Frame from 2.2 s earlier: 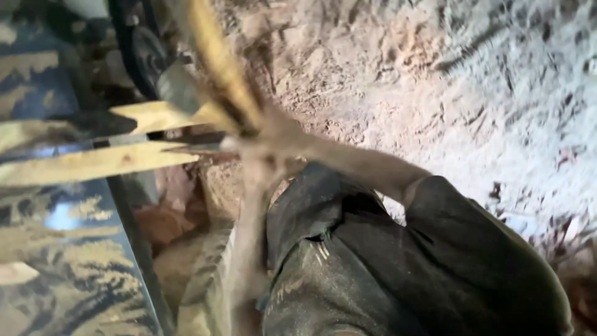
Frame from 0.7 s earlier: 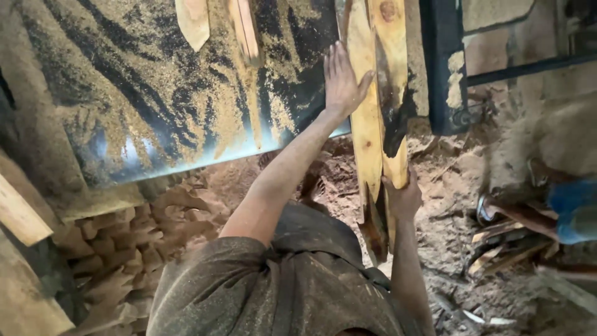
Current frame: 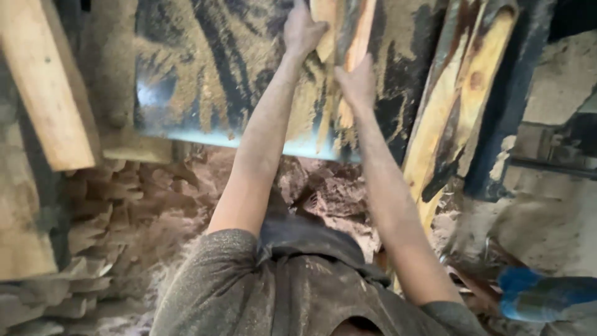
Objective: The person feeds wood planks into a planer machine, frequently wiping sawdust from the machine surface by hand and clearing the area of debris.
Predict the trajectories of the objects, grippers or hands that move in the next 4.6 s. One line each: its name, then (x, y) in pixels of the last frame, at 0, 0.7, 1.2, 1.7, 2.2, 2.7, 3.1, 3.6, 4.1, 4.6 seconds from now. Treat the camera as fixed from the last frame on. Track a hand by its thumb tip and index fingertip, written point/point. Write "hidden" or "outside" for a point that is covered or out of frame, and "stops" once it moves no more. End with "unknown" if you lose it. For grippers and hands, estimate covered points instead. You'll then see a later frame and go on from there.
pale orange offcut with reddish knot: (323, 23) (336, 90) (296, 133) (251, 193) (248, 181) (286, 169) (313, 229) outside hidden hidden
pale peach plank: (359, 42) (357, 79) (318, 132) (315, 176) (349, 154) (408, 109) stops
left hand: (322, 28)/(303, 4) (361, 88)/(330, 46) (321, 159)/(287, 121) (247, 183)/(270, 178) (246, 192)/(253, 175) (284, 219)/(289, 210) (314, 268)/(318, 260) outside (337, 264)/(341, 254) (327, 111)/(298, 94)
right hand: (334, 70)/(355, 57) (328, 115)/(352, 99) (283, 193)/(309, 168) (306, 221)/(328, 199) (331, 202)/(361, 187) (290, 251)/(326, 221) (303, 327)/(336, 306) (335, 319)/(352, 321) unknown

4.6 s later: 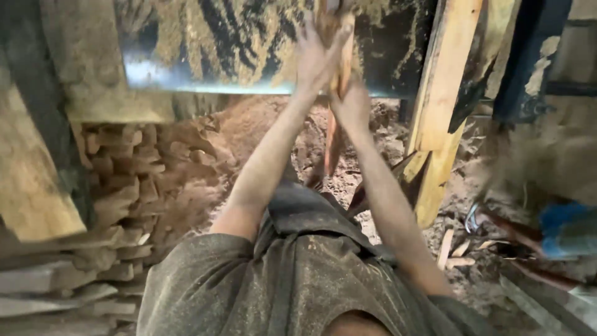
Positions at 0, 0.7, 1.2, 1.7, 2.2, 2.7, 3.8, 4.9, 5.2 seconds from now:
thin reddish wood strip: (334, 131) (462, 245) stops
bark-covered offcut slab: (326, 19) (334, 15) (311, 9) (321, 51) (322, 102) (298, 137) (364, 8) hidden hidden
thick plank with greenish bark edge: hidden (348, 16) outside (332, 44) (333, 102) (365, 130) (500, 57) outside outside
left hand: (341, 27)/(302, 9) (353, 40)/(320, 8) (332, 63)/(302, 25) (340, 104)/(308, 70) (341, 159)/(309, 125) (306, 190)/(305, 169) (380, 5)/outside (304, 131)/(300, 118) (325, 61)/(324, 51)
right hand: (333, 88)/(345, 75) (471, 172)/(469, 162) (309, 26)/(316, 27) (318, 69)/(325, 61) (317, 126)/(322, 118) (365, 156)/(364, 144) (459, 100)/(501, 85) (543, 168)/(556, 166) (427, 60)/(432, 49)

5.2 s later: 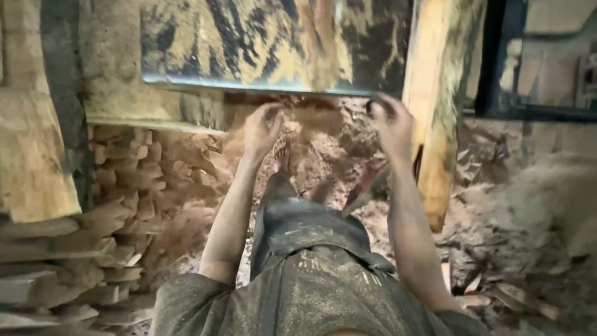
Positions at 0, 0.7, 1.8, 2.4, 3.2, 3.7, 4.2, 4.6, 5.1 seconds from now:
long yellow offcut board: hidden outside (328, 6) (285, 84) (294, 79) (403, 40) hidden hidden hidden
golden plank with dark end: hidden outside (342, 6) (320, 97) (459, 134) outside stops
left hand: (281, 116)/(279, 106) (285, 39)/(279, 43) (349, 33)/(323, 12) (298, 113)/(294, 107) (288, 109)/(283, 103) (393, 165)/(394, 133) (389, 129)/(400, 104) (292, 43)/(285, 32) (300, 56)/(296, 54)
right hand: (382, 111)/(388, 100) (335, 17)/(348, 14) (330, 49)/(338, 45) (328, 162)/(343, 147) (428, 167)/(471, 155) (369, 198)/(407, 174) (527, 286)/(534, 293) (372, 9)/(381, 6) outside/(364, 2)

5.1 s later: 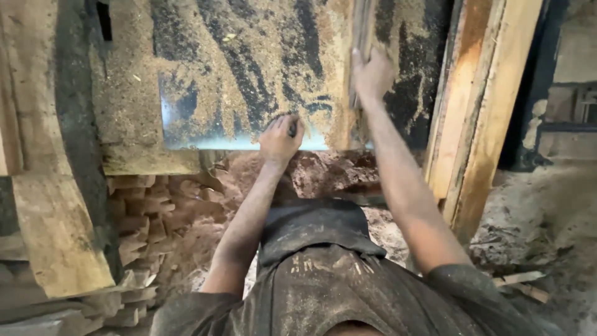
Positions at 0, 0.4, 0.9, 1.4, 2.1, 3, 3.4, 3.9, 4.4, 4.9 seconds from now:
thin long wood slat: (357, 42) (342, 118) (327, 122) (386, 129) hidden hidden hidden hidden hidden hidden
narrow tan plank: (368, 33) (359, 128) (431, 169) (477, 164) (492, 72) stops
left hand: (300, 120)/(296, 117) (342, 160)/(327, 149) (302, 194)/(295, 179) (325, 199)/(321, 183) (352, 170)/(355, 153) (302, 71)/(266, 43) (293, 60)/(270, 38) (339, 33)/(333, 7) outside outside
right hand: (354, 52)/(362, 60) (345, 172)/(358, 160) (395, 206)/(421, 188) (439, 176)/(462, 169) (585, 293)/(596, 297) (360, 81)/(409, 46) (311, 144)/(309, 134) outside outside (348, 22)/outside

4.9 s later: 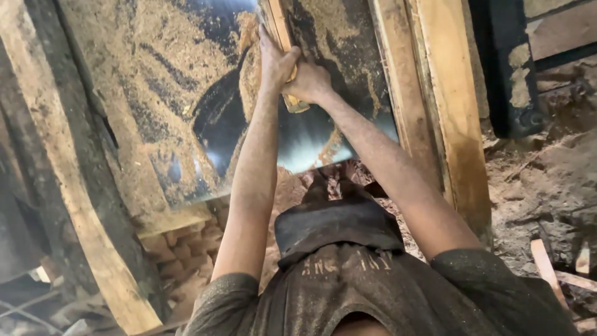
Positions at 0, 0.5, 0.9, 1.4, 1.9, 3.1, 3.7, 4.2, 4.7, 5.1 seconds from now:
long narrow bark-edged strip: (272, 42) (275, 83) (283, 91) (293, 137) (296, 172) (291, 213) (299, 223) (294, 225) (293, 217) (391, 188)
smooth golden plank: (283, 37) (286, 77) (295, 87) (305, 132) (308, 168) (394, 160) (423, 132) (423, 110) (398, 143) (398, 143)
left hand: (295, 49)/(257, 25) (302, 90)/(266, 66) (320, 93)/(281, 74) (336, 127)/(290, 103) (337, 161)/(294, 142) (292, 241)/(292, 237) (328, 310)/(323, 314) (323, 321)/(314, 319) outside/(274, 332) (265, 248)/(256, 231)
right hand: (274, 89)/(295, 54) (280, 126)/(293, 97) (287, 132)/(298, 109) (313, 162)/(324, 139) (317, 197)/(323, 175) (409, 208)/(429, 179) (417, 163)/(441, 141) (384, 125)/(410, 109) (281, 243)/(285, 235) (386, 189)/(390, 177)

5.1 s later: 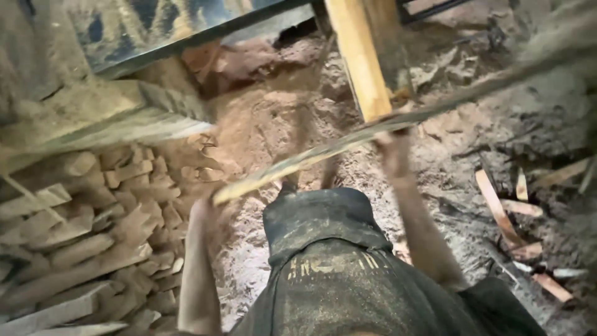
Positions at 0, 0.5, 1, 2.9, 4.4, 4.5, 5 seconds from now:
left hand: (238, 203)/(228, 184) (362, 147)/(374, 131) (220, 49)/(215, 36) unknown
right hand: (379, 132)/(383, 121) (566, 97)/(588, 96) (325, 2)/outside outside outside outside outside

